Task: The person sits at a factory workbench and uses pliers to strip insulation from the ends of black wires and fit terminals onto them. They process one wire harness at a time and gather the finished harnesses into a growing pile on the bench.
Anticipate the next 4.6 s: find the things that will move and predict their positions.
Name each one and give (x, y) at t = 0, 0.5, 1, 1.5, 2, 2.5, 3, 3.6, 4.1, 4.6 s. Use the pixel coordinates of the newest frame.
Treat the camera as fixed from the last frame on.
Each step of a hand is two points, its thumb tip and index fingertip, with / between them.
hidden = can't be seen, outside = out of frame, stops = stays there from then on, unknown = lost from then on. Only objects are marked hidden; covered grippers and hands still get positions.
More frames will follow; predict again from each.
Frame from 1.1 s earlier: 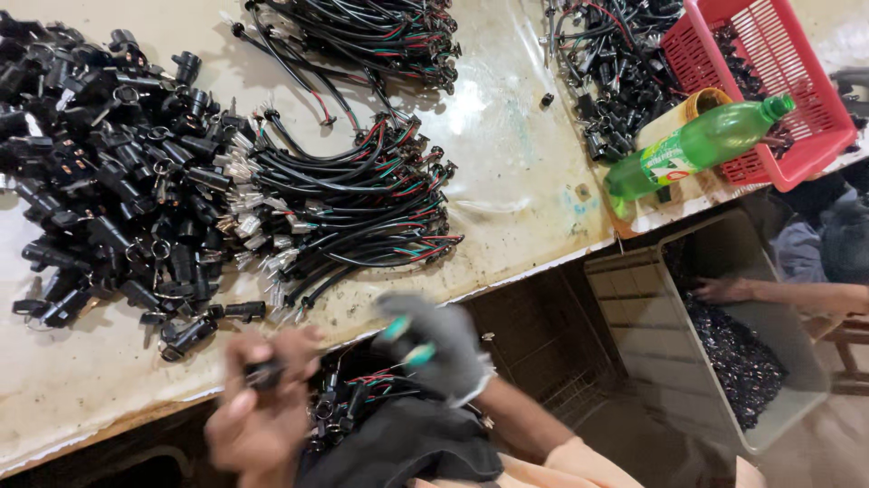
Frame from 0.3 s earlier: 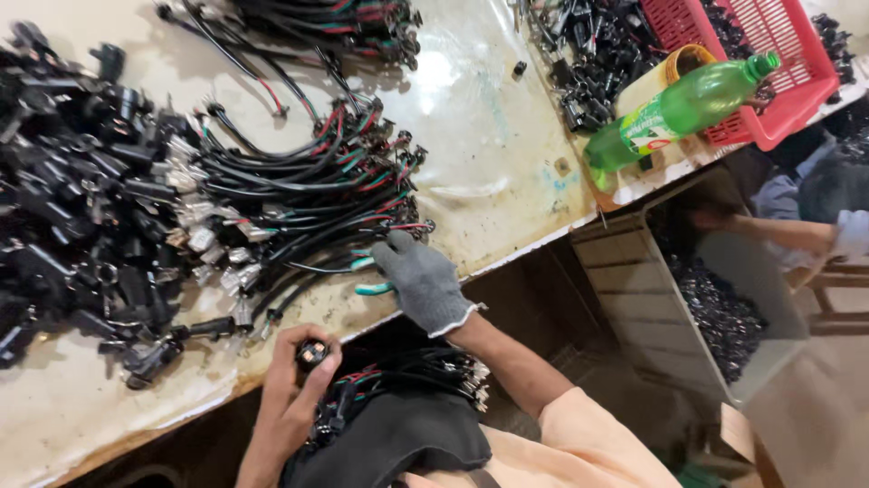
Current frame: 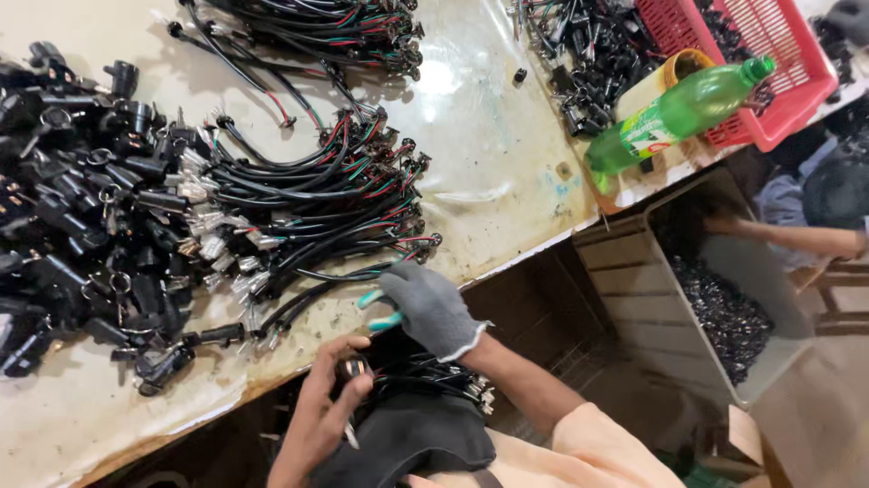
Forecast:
teal-handled pliers: (383, 309) (391, 302) (400, 319) (383, 281) (383, 344) (397, 286) (409, 268) (405, 303) (435, 289) (496, 301)
black ignition switch with key: (353, 369) (331, 386) (343, 369) (333, 365) (343, 374) (339, 388) hidden hidden hidden hidden
black ignition switch with key: (166, 366) (166, 366) (166, 366) (166, 366) (166, 366) (166, 366) (166, 366) (183, 374) (337, 349) (344, 376)
black wire harness: (307, 293) (307, 293) (307, 293) (312, 289) (274, 361) (275, 354) hidden hidden hidden hidden
black wire harness: (346, 277) (346, 277) (346, 277) (346, 277) (346, 277) (346, 277) (346, 277) (344, 282) (339, 278) (327, 301)
left hand: (366, 393)/(363, 360) (351, 379)/(353, 379) (363, 372)/(357, 351) (337, 363)/(348, 344) (360, 366)/(354, 349) (361, 383)/(350, 369) (327, 411)/(323, 380) (210, 387)/(193, 351) (337, 360)/(356, 340) (361, 375)/(362, 352)
right hand: (395, 299)/(388, 281) (403, 291)/(392, 270) (400, 308)/(396, 290) (376, 292)/(376, 278) (366, 346)/(368, 333) (370, 313)/(378, 312) (406, 261)/(387, 240) (412, 298)/(408, 281) (402, 308)/(406, 298) (414, 326)/(425, 315)

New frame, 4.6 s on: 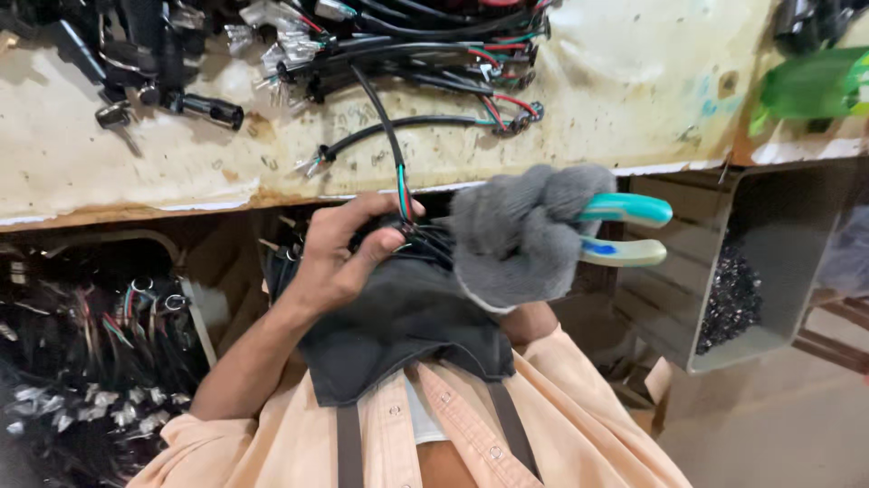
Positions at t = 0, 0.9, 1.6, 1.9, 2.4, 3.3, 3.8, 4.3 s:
teal-handled pliers: (608, 228) (357, 52) (371, 49) (371, 49) (371, 49) (371, 49) hidden hidden
left hand: (395, 235)/(403, 208) (375, 292)/(377, 267) (474, 374)/(494, 344) (374, 354)/(355, 334) (232, 233)/(241, 227) (244, 274)/(247, 256) (387, 277)/(394, 207) (381, 248)/(400, 209)
right hand: (492, 213)/(507, 204) (390, 65)/(378, 10) (386, 165)/(377, 159) (364, 253)/(354, 236) (574, 375)/(566, 363) (543, 217)/(549, 208) (425, 235)/(431, 228) (404, 270)/(410, 253)

